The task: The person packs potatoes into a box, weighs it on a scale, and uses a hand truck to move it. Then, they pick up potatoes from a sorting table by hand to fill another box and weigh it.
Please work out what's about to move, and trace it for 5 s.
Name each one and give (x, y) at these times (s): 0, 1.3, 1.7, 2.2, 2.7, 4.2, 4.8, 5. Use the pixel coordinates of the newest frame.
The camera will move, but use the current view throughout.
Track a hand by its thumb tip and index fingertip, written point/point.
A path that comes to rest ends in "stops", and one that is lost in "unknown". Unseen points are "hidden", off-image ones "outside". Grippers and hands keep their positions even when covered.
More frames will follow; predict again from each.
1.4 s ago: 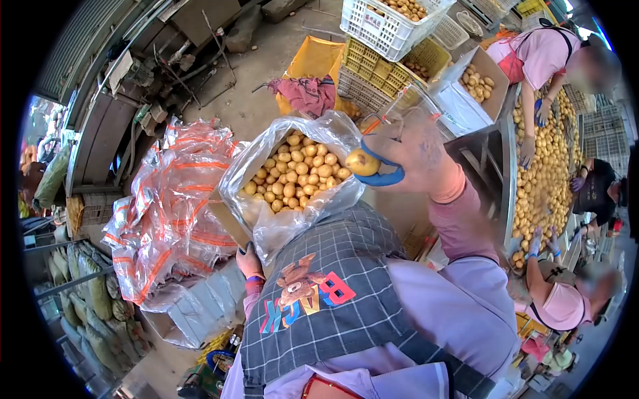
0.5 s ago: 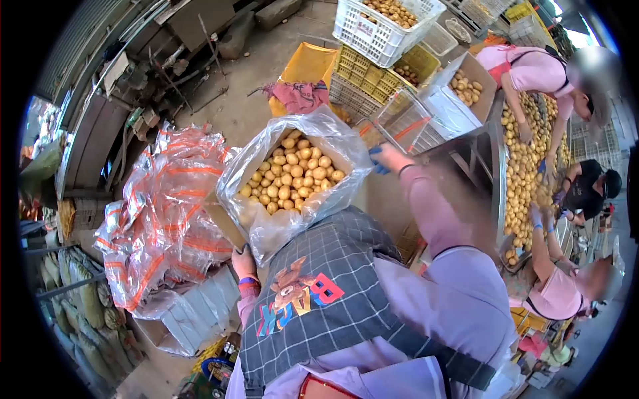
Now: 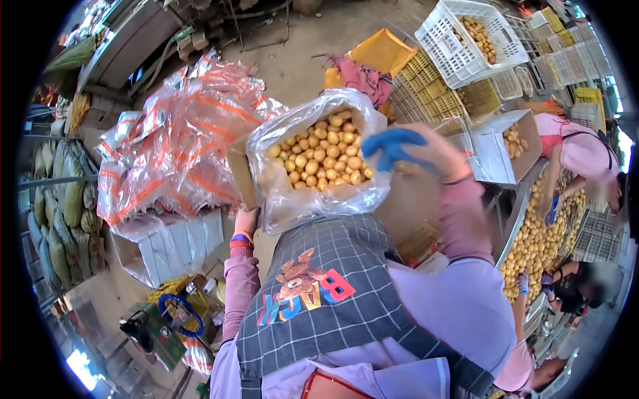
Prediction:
plastic-lined cardboard box of potatoes: (315, 160) (324, 157) (308, 176) (243, 302) (225, 382) (241, 383) stops
thin elastic band: hidden hidden hidden hidden hidden outside outside (385, 389)
left hand: (258, 208)/(257, 205) (258, 209)/(251, 211) (258, 237)/(253, 237) (276, 339)/(278, 337) outside outside (446, 370)/(439, 374) (421, 367)/(417, 367)
right hand: (393, 151)/(376, 146) (373, 162)/(376, 152) (376, 175)/(385, 168) (277, 230)/(289, 207) (204, 347)/(201, 338) outside outside outside

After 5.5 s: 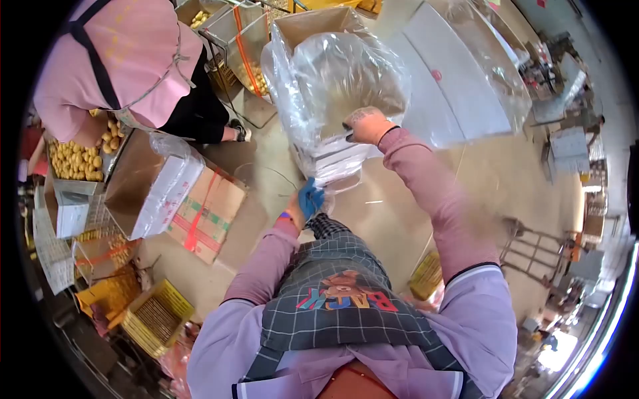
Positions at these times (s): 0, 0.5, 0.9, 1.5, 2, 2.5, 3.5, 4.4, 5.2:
thin elastic band: (272, 178) hidden hidden hidden hidden hidden hidden (266, 25) (277, 49)
empty white box with plastic liner: (334, 80) (337, 76) (331, 66) (349, 88) (198, 210) (185, 214) stops
left hand: (305, 184)/(313, 182) (322, 148)/(321, 148) (327, 140)/(315, 144) (304, 159)/(304, 164) (225, 255)/(234, 243) (264, 245)/(266, 244) (251, 60)/(255, 67) (259, 24)/(261, 30) outside
right hand: (349, 131)/(347, 115) (353, 123)/(353, 118) (356, 82)/(355, 71) (395, 106)/(387, 74) (190, 235)/(184, 244) (286, 244)/(269, 227) (406, 104)/(404, 99) (353, 28)/(348, 29) (350, 26)/(349, 26)

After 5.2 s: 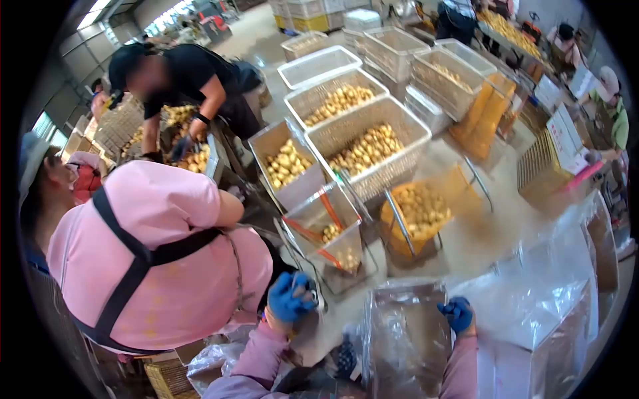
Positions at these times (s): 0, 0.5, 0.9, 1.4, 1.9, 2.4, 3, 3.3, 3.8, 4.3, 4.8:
thin elastic band: (362, 292) (368, 282) (340, 356) outside hidden hidden hidden hidden hidden hidden hidden
large handful of potatoes: hidden hidden hidden hidden hidden hidden hidden hidden (162, 307) (167, 332) (177, 374)
left hand: (295, 281)/(308, 283) (361, 296)/(359, 289) (342, 375)/(345, 375) outside outside outside outside/(191, 398) (166, 352)/(173, 345) (159, 322)/(173, 310) (161, 335)/(165, 324) (170, 373)/(168, 366)
right hand: (450, 304)/(448, 303) (451, 290)/(452, 296) (433, 338)/(433, 337) (436, 395)/(433, 382) (451, 384)/(446, 379) outside (207, 371)/(201, 359) (163, 312)/(160, 300) (149, 287)/(149, 273) (159, 325)/(161, 317) (166, 365)/(168, 361)

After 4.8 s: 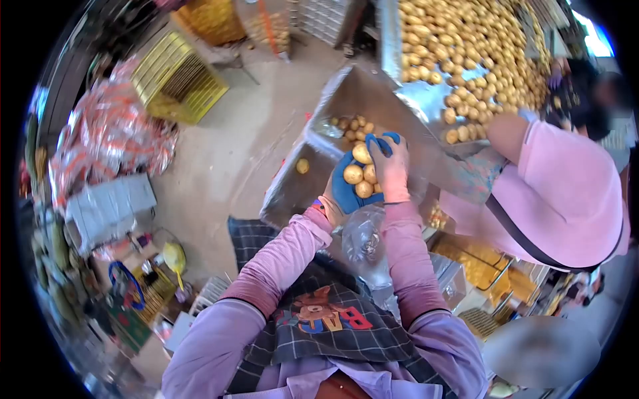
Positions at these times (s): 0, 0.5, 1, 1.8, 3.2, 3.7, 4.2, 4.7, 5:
large handful of potatoes: (363, 170) (190, 334) (215, 393) hidden hidden hidden hidden hidden hidden
small handful of potatoes: hidden hidden hidden hidden (462, 117) (443, 99) (246, 272) (183, 349) (188, 382)
left hand: (356, 157)/(373, 151) (182, 346)/(175, 331) outside/(201, 396) (229, 394)/(229, 395) (318, 227)/(316, 203) (336, 209)/(333, 191) (223, 271)/(223, 254) (214, 381)/(214, 383) (223, 380)/(221, 389)
right hand: (367, 143)/(375, 144) (173, 328)/(170, 321) (206, 394)/(204, 388) (193, 371)/(186, 368) (449, 115)/(469, 110) (443, 87)/(455, 76) (246, 280)/(233, 262) (175, 348)/(181, 347) (181, 382)/(189, 383)

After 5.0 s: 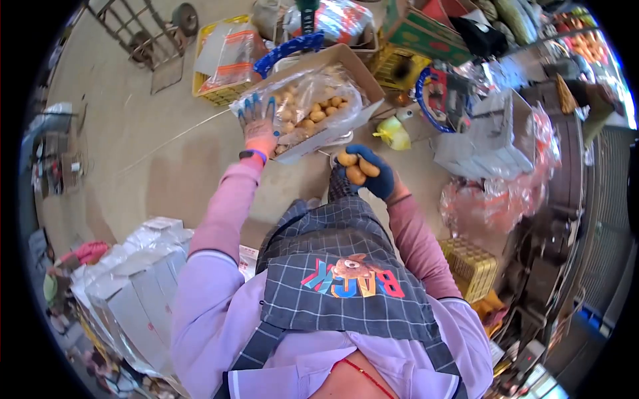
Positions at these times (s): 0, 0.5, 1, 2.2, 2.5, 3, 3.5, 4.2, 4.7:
plastic-lined cardboard box of potatoes: (312, 105) (313, 97) (309, 101) (301, 122) (219, 128) (156, 100) (151, 72) (164, 32) (164, 32)
small handful of potatoes: (356, 167) (294, 106) hidden hidden hidden hidden hidden hidden hidden
left hand: (275, 126)/(264, 98) (253, 91)/(247, 93) (303, 148)/(293, 142) (228, 153)/(229, 155) (155, 172)/(160, 169) (98, 145)/(100, 148) (116, 87)/(117, 91) (102, 98)/(104, 101) (64, 111)/(66, 112)
right hand: (368, 147)/(349, 146) (293, 98)/(295, 96) (324, 122)/(313, 112) (359, 119)/(363, 115) (239, 124)/(251, 122) (155, 77)/(161, 74) (156, 51)/(163, 48) (126, 73)/(130, 74) (101, 74)/(104, 74)

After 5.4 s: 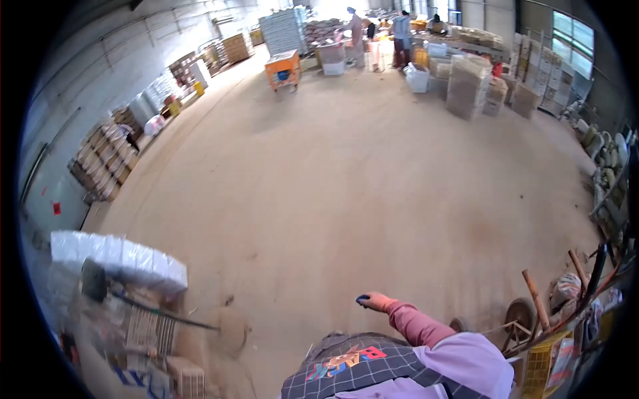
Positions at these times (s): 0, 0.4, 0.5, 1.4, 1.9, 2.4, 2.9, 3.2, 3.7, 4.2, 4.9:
plastic-lined cardboard box of potatoes: (499, 340) (499, 340) (499, 340) (499, 340) (499, 340) (499, 340) (560, 263) (556, 254) (559, 233) (557, 236) (540, 250)
orange metal hand truck: (539, 314) (539, 314) (539, 314) (539, 314) (539, 314) (524, 307) (522, 284) (523, 262) (528, 249) (528, 253) (505, 278)
left hand: (293, 367)/(296, 373) (284, 207)/(285, 210) (308, 189)/(309, 192) (477, 128)/(475, 131) (559, 177)/(558, 183) (556, 236)/(556, 242) (560, 222)/(561, 224) (563, 216)/(563, 219) (571, 216)/(571, 219) (569, 220)/(569, 222) (565, 249)/(566, 251)
right hand: (362, 302)/(363, 303) (446, 307)/(447, 309) (451, 304)/(453, 306) (509, 224)/(507, 222) (531, 252)/(529, 260) (523, 249)/(513, 253) (521, 222)/(517, 221) (527, 198)/(524, 196) (537, 189)/(536, 188) (539, 191)/(538, 190) (529, 213)/(527, 212)

